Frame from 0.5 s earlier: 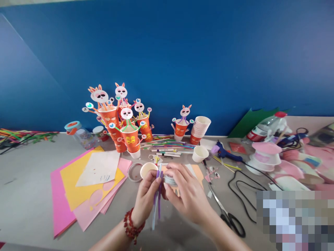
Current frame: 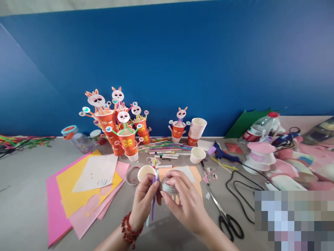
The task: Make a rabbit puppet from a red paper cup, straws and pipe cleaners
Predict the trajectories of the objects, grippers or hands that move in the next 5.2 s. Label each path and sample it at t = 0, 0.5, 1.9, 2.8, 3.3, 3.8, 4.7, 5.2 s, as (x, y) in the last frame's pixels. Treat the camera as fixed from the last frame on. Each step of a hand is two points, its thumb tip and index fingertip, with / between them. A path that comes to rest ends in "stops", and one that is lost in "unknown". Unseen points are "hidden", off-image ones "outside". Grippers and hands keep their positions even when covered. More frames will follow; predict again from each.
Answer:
bundle of purple and light blue straws: (153, 194) (155, 195) (157, 201) (159, 195) (161, 192) (154, 191) (153, 186) (155, 185)
roll of clear tape: (169, 186) (174, 188) hidden (174, 209) (167, 204) (163, 204) (164, 209) (161, 211)
left hand: (157, 180)/(157, 185) (160, 181)/(159, 185) (170, 203)/(166, 206) (163, 196)/(172, 185) (160, 194)/(168, 184) (154, 194)/(160, 182) (154, 187)/(160, 182) (155, 187)/(159, 179)
right hand: (168, 190)/(166, 186) (172, 194)/(170, 191) (171, 200)/(167, 202) (175, 190)/(172, 194) (175, 197)/(168, 191) (175, 204)/(172, 200) (166, 200)/(166, 201) (164, 204)/(161, 202)

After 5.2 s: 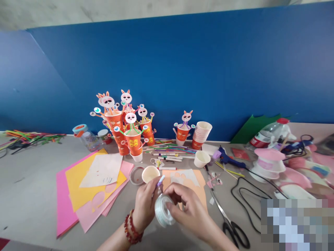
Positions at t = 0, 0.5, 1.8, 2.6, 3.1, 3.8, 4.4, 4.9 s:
bundle of purple and light blue straws: (159, 185) (150, 179) (162, 195) (157, 181) (159, 196) (159, 201) stops
roll of clear tape: (165, 211) (165, 210) (167, 218) (172, 193) (176, 191) stops
left hand: (159, 187)/(163, 180) (151, 181)/(156, 175) (170, 189)/(173, 195) (161, 180)/(164, 179) (164, 184)/(165, 176) (160, 184)/(161, 183) (160, 184)/(160, 183) (163, 186)/(163, 184)
right hand: (168, 204)/(165, 202) (170, 204)/(173, 205) (170, 184)/(172, 188) (177, 201)/(177, 203) (174, 193)/(181, 199) (174, 191)/(181, 197) (174, 188)/(181, 195) (175, 188)/(183, 194)

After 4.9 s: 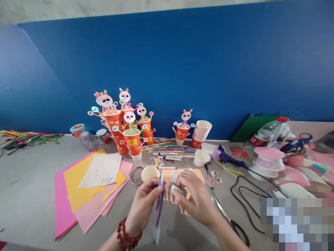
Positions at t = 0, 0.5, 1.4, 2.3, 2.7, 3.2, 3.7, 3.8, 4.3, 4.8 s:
bundle of purple and light blue straws: (160, 202) (157, 204) (164, 206) (162, 203) (165, 201) (161, 193) (158, 203) (160, 202) (169, 204) (172, 204)
roll of clear tape: (177, 192) (173, 192) hidden (174, 206) (174, 206) (173, 199) (175, 189) (175, 186) (177, 184) (182, 188)
black-handled scissors: (231, 222) (231, 222) (231, 222) (231, 222) (230, 222) (237, 230) (200, 227) (190, 228) (181, 217) (181, 213)
left hand: (163, 186)/(162, 184) (162, 185)/(162, 184) (170, 192)/(171, 189) (170, 205)/(171, 202) (172, 202)/(172, 203) (166, 193)/(167, 192) (162, 185)/(165, 182) (162, 184)/(164, 180) (165, 187)/(166, 179) (168, 188)/(168, 181)
right hand: (175, 188)/(183, 194) (174, 189)/(179, 198) (176, 200)/(175, 196) (209, 210)/(213, 217) (231, 230)/(236, 236) (244, 240)/(248, 244) outside/(203, 250) (196, 249)/(195, 247) (181, 225)/(182, 229) (177, 218)/(183, 224)

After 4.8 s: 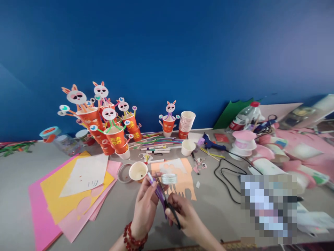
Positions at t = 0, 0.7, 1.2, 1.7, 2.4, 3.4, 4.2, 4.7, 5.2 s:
bundle of purple and light blue straws: (160, 196) (160, 199) (160, 200) (160, 205) (159, 209) (156, 205) (162, 200) (164, 197) (161, 198)
roll of clear tape: (169, 179) (168, 178) (172, 185) (172, 192) (170, 191) (183, 179) (206, 165) stops
black-handled scissors: (167, 204) (189, 214) (216, 200) stops
left hand: (155, 182)/(156, 174) (153, 180)/(156, 174) (155, 184)/(159, 179) (158, 193)/(163, 186) (161, 201)/(165, 191) (157, 189)/(160, 189) (156, 187)/(159, 183) (151, 184)/(154, 176) (153, 182)/(156, 181)
right hand: (165, 209)/(172, 211) (185, 221)/(190, 218) (218, 208)/(224, 208) (180, 193)/(174, 189) (175, 188)/(174, 193) (190, 179)/(189, 173) (164, 190)/(161, 194) (160, 193)/(165, 198) (158, 195)/(162, 198)

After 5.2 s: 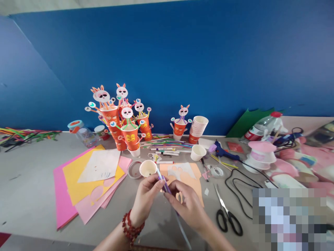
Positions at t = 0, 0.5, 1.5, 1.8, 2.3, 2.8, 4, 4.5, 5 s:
bundle of purple and light blue straws: (170, 197) (171, 199) (172, 197) (171, 199) (170, 199) (171, 195) (186, 202) (173, 191) (177, 194)
left hand: (163, 180)/(166, 180) (168, 180)/(169, 180) (173, 186)/(170, 186) (171, 186)/(168, 187) (173, 189)/(170, 188) (175, 189)/(173, 189) (176, 206)/(179, 211) (179, 202)/(176, 204) (179, 198)/(177, 202)
right hand: (167, 193)/(170, 197) (168, 185)/(173, 192) (173, 181)/(178, 186) (171, 183)/(176, 187) (171, 182)/(174, 184) (176, 175)/(179, 180) stops

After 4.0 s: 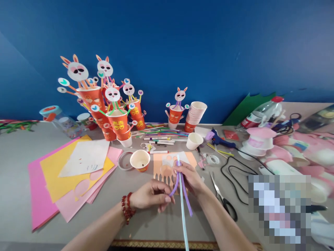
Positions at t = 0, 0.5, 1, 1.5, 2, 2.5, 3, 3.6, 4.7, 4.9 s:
bundle of purple and light blue straws: (181, 192) (167, 181) (171, 184) (170, 182) (173, 183) (176, 170) (191, 171) (181, 185) (174, 176) (173, 181)
red paper cup with punched holes: (140, 161) (140, 161) (140, 161) (140, 161) (140, 161) (139, 161) (152, 165) (154, 171) (158, 178) (157, 179)
left hand: (170, 198)/(173, 201) (174, 192)/(170, 194) (174, 189)/(171, 192) (171, 182)/(169, 188) (172, 189)/(170, 186) (140, 169)/(133, 141) (153, 173)/(154, 152) (155, 178)/(155, 158) (157, 196)/(155, 162) (155, 199)/(155, 162)
right hand: (172, 166)/(176, 170) (172, 163)/(174, 168) (172, 164)/(174, 169) (172, 164)/(174, 167) (174, 161)/(175, 164) (188, 155)/(186, 159) (195, 174)/(195, 171) (178, 184)/(176, 181) (173, 177)/(171, 175) (170, 181)/(165, 177)

